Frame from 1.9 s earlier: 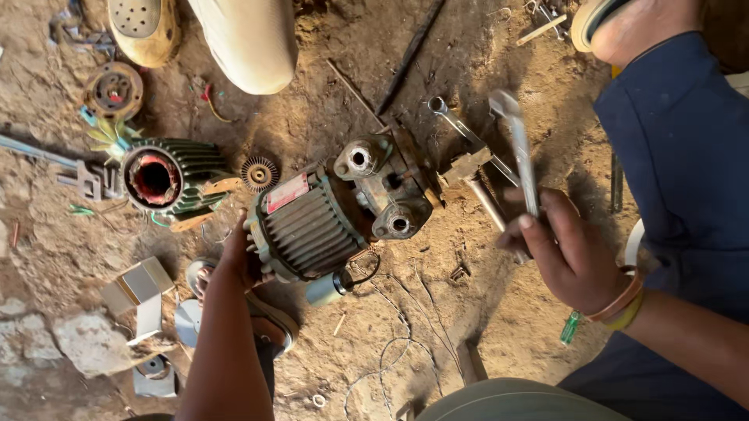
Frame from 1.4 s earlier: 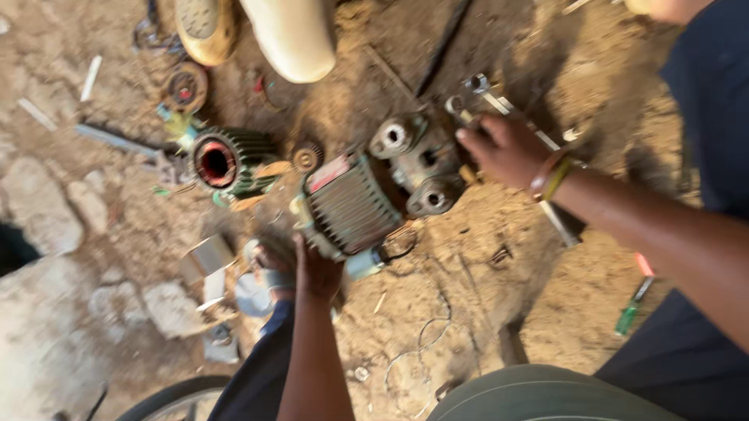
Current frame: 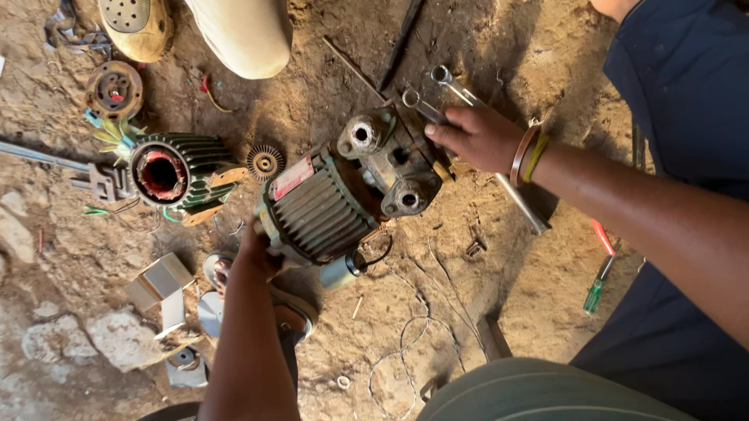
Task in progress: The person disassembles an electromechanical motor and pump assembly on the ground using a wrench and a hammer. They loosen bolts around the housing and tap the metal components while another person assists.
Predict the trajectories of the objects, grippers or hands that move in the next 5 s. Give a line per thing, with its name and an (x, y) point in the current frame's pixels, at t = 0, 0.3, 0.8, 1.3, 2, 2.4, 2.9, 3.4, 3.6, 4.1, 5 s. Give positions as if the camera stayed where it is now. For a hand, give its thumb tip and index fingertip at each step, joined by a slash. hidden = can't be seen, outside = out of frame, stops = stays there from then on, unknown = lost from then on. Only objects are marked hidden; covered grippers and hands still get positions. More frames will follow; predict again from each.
silver double-ended ring wrench: (454, 124) (477, 145) (458, 168) (476, 173) (433, 56) (477, 120) (484, 127) (481, 171) (485, 179) (438, 165) (482, 136)
left hand: (258, 215)/(282, 227) (244, 222)/(268, 230) (240, 214)/(260, 224) (242, 223)/(259, 229) (249, 218)/(263, 226) (248, 217)/(263, 224) (250, 223)/(268, 227) stops
right hand: (429, 137)/(448, 150) (452, 139)/(463, 153) (446, 171)/(462, 159) (489, 209)/(504, 199) (388, 3)/(401, 19) (474, 95)/(465, 106) (478, 132)/(478, 116) (477, 181)/(494, 189) (490, 211)/(495, 184) (444, 192)/(441, 173) (480, 104)/(474, 133)

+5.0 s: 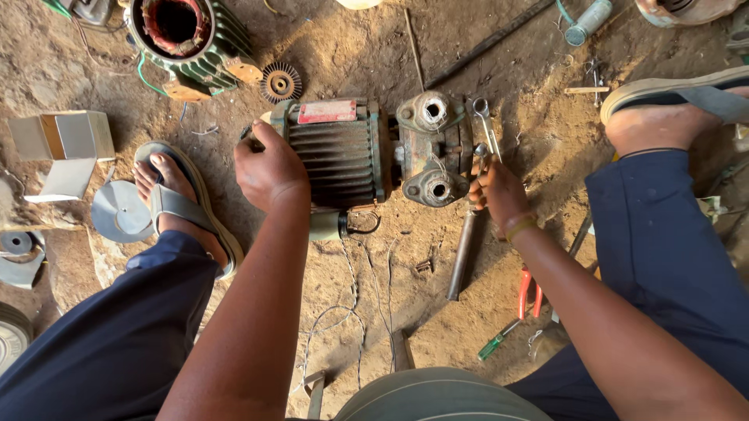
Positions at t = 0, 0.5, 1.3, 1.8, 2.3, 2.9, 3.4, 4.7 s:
silver double-ended ring wrench: (480, 179) (497, 214) (542, 120) (501, 177) (498, 187) (510, 221) (504, 206) (518, 209)
right hand: (496, 154)/(473, 173) (485, 228)/(494, 246) (549, 156)/(566, 100) (494, 177)/(485, 194) (509, 168)/(491, 188) (502, 162)/(493, 195) (518, 153)/(508, 195) (508, 157)/(513, 186)

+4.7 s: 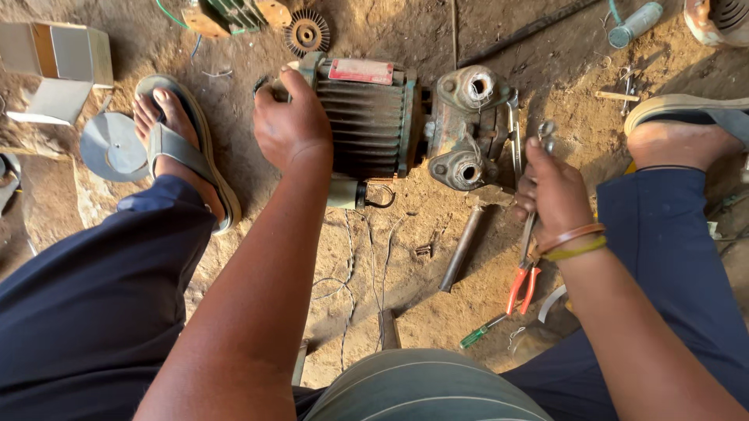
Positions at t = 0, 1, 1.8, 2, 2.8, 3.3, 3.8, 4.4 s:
silver double-ended ring wrench: (535, 199) (521, 173) (522, 162) (528, 169) (555, 208) (514, 193) (563, 199) (505, 168)
right hand: (533, 145)/(533, 175) (514, 129)/(516, 147) (518, 130)/(513, 146) (526, 133)/(514, 153) (514, 158)/(508, 176) (511, 157)/(507, 179) (518, 163)/(515, 184) (504, 156)/(508, 165)

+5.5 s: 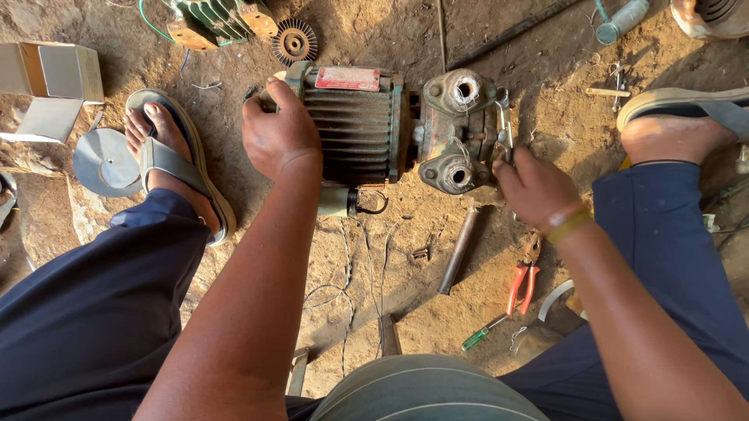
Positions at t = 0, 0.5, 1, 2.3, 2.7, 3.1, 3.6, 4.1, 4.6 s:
silver double-ended ring wrench: (513, 185) (528, 211) (501, 193) (501, 175) (552, 205) (506, 188) (509, 187) (510, 198) (496, 190)
right hand: (502, 165)/(506, 182) (517, 169)/(507, 191) (496, 175)/(497, 186) (493, 161)/(505, 160) (510, 164)/(503, 179) (503, 169)/(511, 168) (501, 168)/(513, 172) (507, 178)/(516, 170) (496, 166)/(505, 169)

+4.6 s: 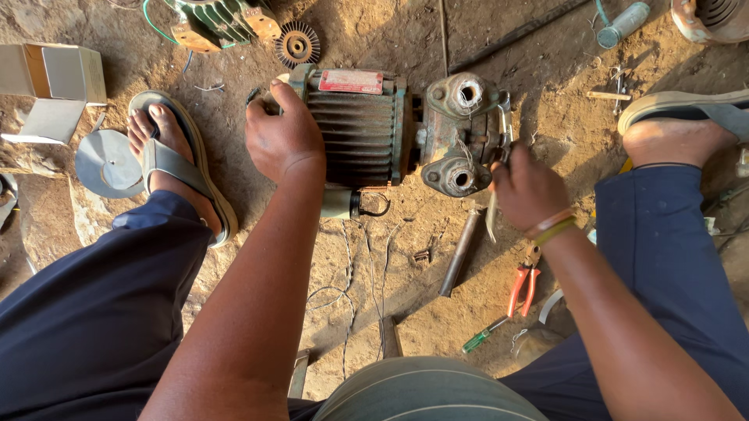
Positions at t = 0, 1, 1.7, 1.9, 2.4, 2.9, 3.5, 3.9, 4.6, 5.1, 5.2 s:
silver double-ended ring wrench: (497, 191) (498, 179) (505, 190) (497, 180) (544, 209) (491, 183) (549, 214) (497, 185) (546, 212) (494, 182) (489, 179)
right hand: (498, 167)/(507, 170) (496, 166)/(512, 153) (503, 169)/(513, 168) (495, 163)/(511, 144) (531, 160)/(521, 171) (489, 167)/(502, 159) (523, 160)/(520, 178) (497, 167)/(517, 142) (516, 166)/(505, 183) (486, 175)/(499, 172) (488, 170)/(504, 159)

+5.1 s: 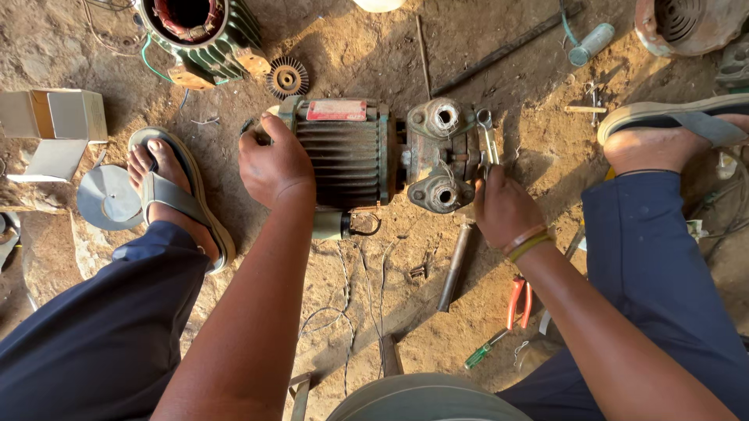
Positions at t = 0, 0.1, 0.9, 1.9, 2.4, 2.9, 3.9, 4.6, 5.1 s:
silver double-ended ring wrench: (485, 196) (479, 195) (481, 199) (483, 200) (523, 233) (485, 200) (479, 202) (526, 214) (472, 199)
right hand: (476, 191)/(489, 187) (477, 186)/(492, 175) (475, 190)/(487, 186) (479, 190)/(491, 189) (488, 191)/(501, 209) (479, 189)/(492, 182) (477, 195)/(491, 183) (512, 194)/(503, 195) (467, 195)/(482, 181)

